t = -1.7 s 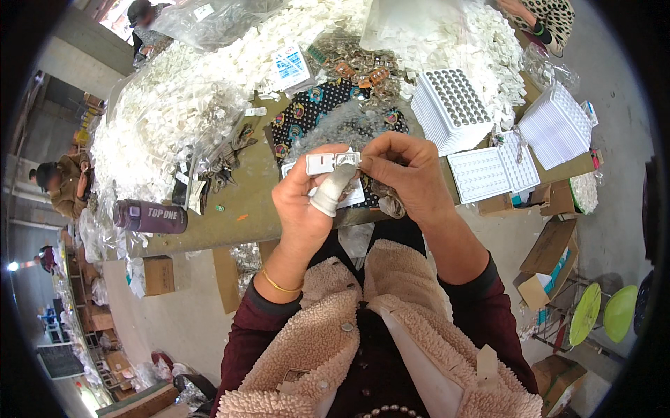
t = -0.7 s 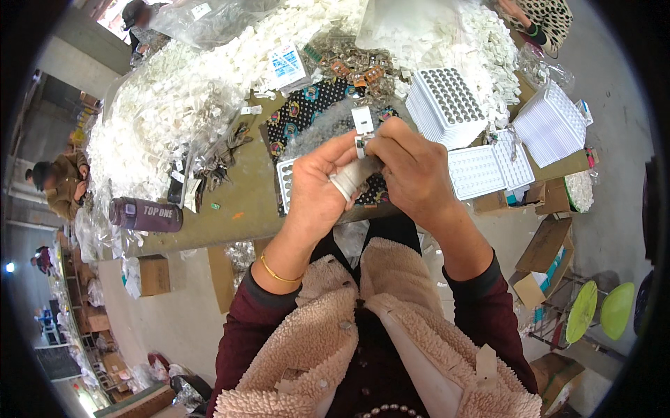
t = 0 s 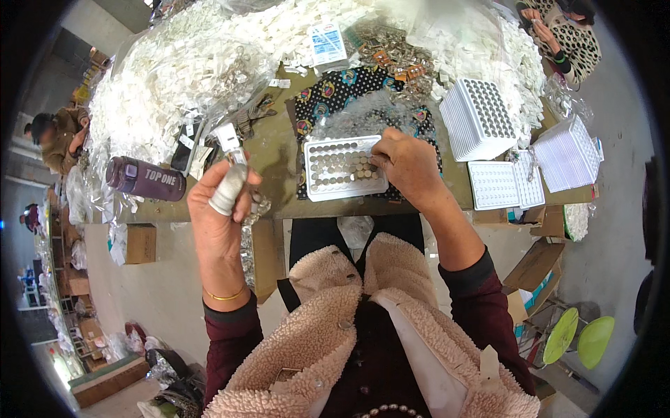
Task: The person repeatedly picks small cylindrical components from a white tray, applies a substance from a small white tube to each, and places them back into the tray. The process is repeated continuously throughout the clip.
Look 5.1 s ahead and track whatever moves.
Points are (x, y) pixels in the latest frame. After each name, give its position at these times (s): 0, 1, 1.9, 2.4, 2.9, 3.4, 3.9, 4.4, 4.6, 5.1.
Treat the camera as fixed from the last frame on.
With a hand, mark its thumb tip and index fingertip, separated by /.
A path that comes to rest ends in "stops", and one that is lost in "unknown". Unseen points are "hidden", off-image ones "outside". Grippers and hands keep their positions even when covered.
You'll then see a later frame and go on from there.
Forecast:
white battery case with LED wire string: (232, 148) (309, 169) (316, 167) (326, 165) (329, 170) (326, 170) (328, 169) (329, 171) (328, 171) (325, 174)
left hand: (235, 171)/(243, 156) (307, 187)/(315, 178) (312, 184)/(318, 173) (326, 184)/(328, 172) (333, 185)/(332, 174) (325, 183)/(330, 182) (328, 181)/(335, 182) (335, 188)/(342, 181) stops
right hand: (377, 156)/(379, 153) (371, 143)/(372, 144) (372, 146)/(369, 137) (342, 169)/(342, 156) (336, 170)/(339, 163) (368, 159)/(368, 153) (380, 177)/(383, 166) (342, 181)/(342, 171) (344, 181)/(340, 172) (343, 191)/(336, 183)

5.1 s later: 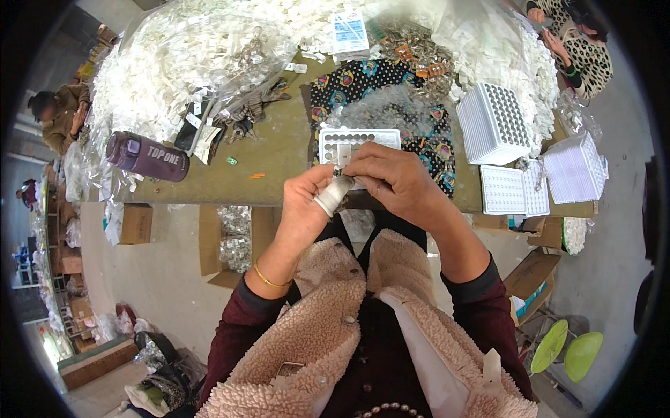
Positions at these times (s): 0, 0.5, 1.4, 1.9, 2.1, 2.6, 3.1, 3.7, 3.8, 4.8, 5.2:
white battery case with LED wire string: (341, 164) (355, 188) (357, 178) (354, 175) (356, 177) (358, 180) (371, 177) (374, 180) (374, 180) (219, 27) hidden
left hand: (348, 181)/(354, 174) (342, 202)/(357, 196) (336, 176)/(358, 182) (333, 170)/(355, 175) (337, 173)/(359, 174) (341, 181)/(359, 183) (356, 173)/(372, 181) (354, 173)/(365, 188) (353, 173)/(365, 188) (214, 31)/(226, 33) (221, 41)/(217, 32)
right hand: (358, 182)/(353, 174) (357, 174)/(355, 163) (358, 185)/(362, 163) (369, 176)/(371, 157) (426, 121)/(429, 119) (421, 128)/(421, 126) (404, 148)/(404, 142) (381, 174)/(382, 169) (380, 173)/(380, 169) (392, 168)/(393, 166) (409, 161)/(406, 149)

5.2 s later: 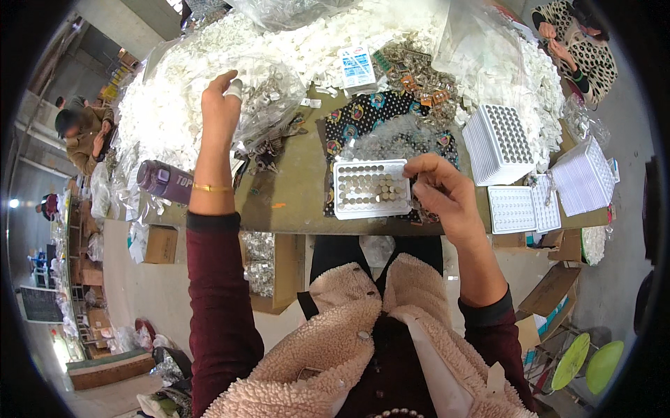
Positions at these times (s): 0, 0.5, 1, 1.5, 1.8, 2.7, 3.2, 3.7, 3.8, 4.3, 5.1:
white plastic battery case: hidden hidden hidden hidden hidden hidden (358, 203) (381, 194) (380, 194) (385, 201) (368, 201)
coiled LED wire bundle: (424, 209) (406, 202) (406, 201) (406, 206) (410, 211) (396, 226) (377, 230) (392, 226) (395, 225) (398, 233) (383, 216)
left hand: (239, 81)/(235, 71) (394, 200)/(407, 181) (399, 220)/(396, 205) (398, 220)/(399, 211) (351, 192)/(353, 174) (217, 159)/(216, 158) (355, 192)/(364, 188) (372, 204)/(378, 195) (373, 205)/(378, 195) (380, 214)/(382, 202) (372, 213)/(377, 197)
right hand: (413, 189)/(410, 178) (399, 198)/(391, 155) (407, 204)/(405, 185) (407, 203)/(410, 191) (429, 190)/(428, 183) (413, 202)/(411, 194) (379, 217)/(377, 206) (389, 210)/(389, 202) (393, 208)/(393, 200) (393, 217)/(396, 205) (384, 218)/(394, 211)

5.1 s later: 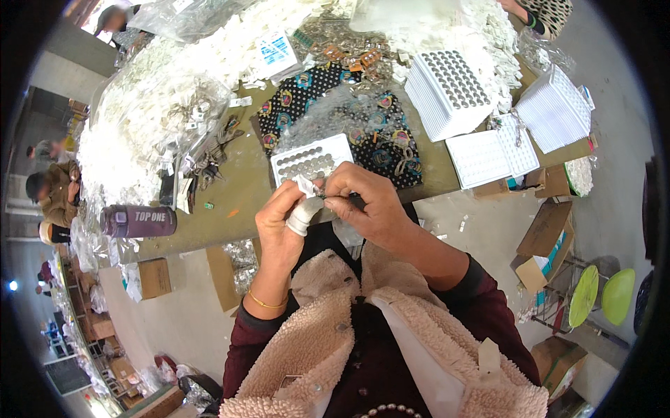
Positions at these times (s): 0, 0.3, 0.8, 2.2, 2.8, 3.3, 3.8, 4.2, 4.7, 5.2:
white plastic battery case: (310, 189) (316, 193) (300, 175) (301, 182) (312, 189) (315, 182) (322, 205) (309, 191) (308, 189) (317, 184)
left hand: (317, 200)/(318, 182) (318, 203)/(315, 189) (308, 186)/(317, 171) (303, 193)/(311, 172) (320, 199)/(317, 177) (315, 199)/(324, 174) (329, 228)/(328, 199) (314, 207)/(324, 199) (313, 204)/(323, 201) (318, 201)/(331, 200)
right hand: (330, 203)/(337, 193) (336, 205)/(338, 196) (352, 175)/(357, 166) (338, 190)/(342, 188) (342, 187)/(346, 184) (334, 199)/(336, 183) (338, 223)/(334, 216) (348, 173)/(344, 166) (348, 171)/(346, 163) (347, 182)/(342, 175)

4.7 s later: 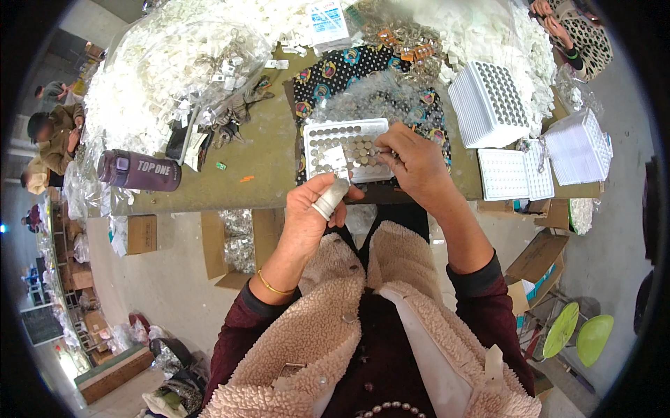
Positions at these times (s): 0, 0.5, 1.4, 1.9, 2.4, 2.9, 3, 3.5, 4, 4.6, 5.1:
white plastic battery case: (338, 167) (349, 164) (344, 170) (341, 172) (347, 165) (349, 163) (350, 164) (354, 176) (370, 191) (361, 188) (359, 176)
coiled LED wire bundle: hidden hidden hidden hidden hidden hidden hidden hidden (378, 202) (358, 209) hidden
left hand: (340, 184)/(351, 182) (348, 182)/(360, 183) (346, 184)/(351, 184) (338, 183)/(346, 187) (344, 180)/(355, 177) (349, 184)/(358, 178) (351, 185)/(358, 178) (352, 191)/(359, 183) (353, 200)/(363, 183) (345, 179)/(352, 189) (343, 181)/(359, 176)
right hand: (382, 157)/(382, 149) (378, 168)/(376, 160) (379, 161)/(378, 155) (377, 156)/(372, 152) (378, 156)/(371, 149) (360, 174)/(364, 166) (360, 176)/(364, 169) (367, 174)/(366, 164) (374, 189)/(371, 180) (366, 189)/(360, 170) (404, 160)/(403, 149)

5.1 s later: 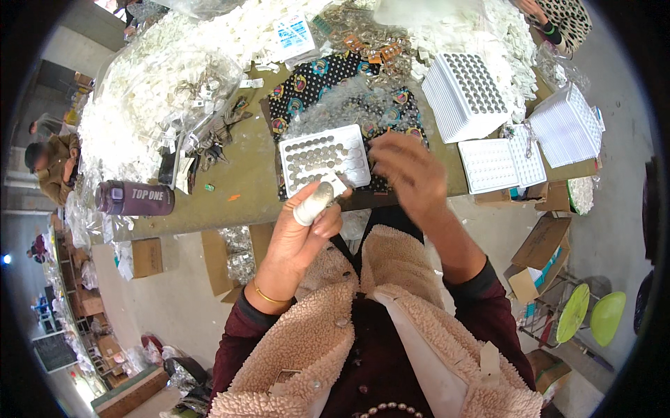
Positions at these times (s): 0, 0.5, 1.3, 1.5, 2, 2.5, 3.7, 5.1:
white plastic battery case: (334, 185) (344, 185) (359, 176) (359, 177) (364, 173) (360, 170) (361, 170) (341, 195)
left hand: (318, 192)/(335, 185) (328, 193)/(339, 181) (348, 183)/(359, 172) (342, 181)/(356, 173) (362, 185)/(366, 167) (347, 169)/(358, 163) (341, 168)/(357, 172) (352, 194)/(363, 191)
right hand: (379, 164)/(376, 153) (393, 140)/(397, 138) (376, 172)/(381, 168) (375, 174)/(379, 171) (382, 157)/(388, 151) (386, 148)/(387, 144) (373, 163)/(372, 159) (352, 179)/(331, 167)

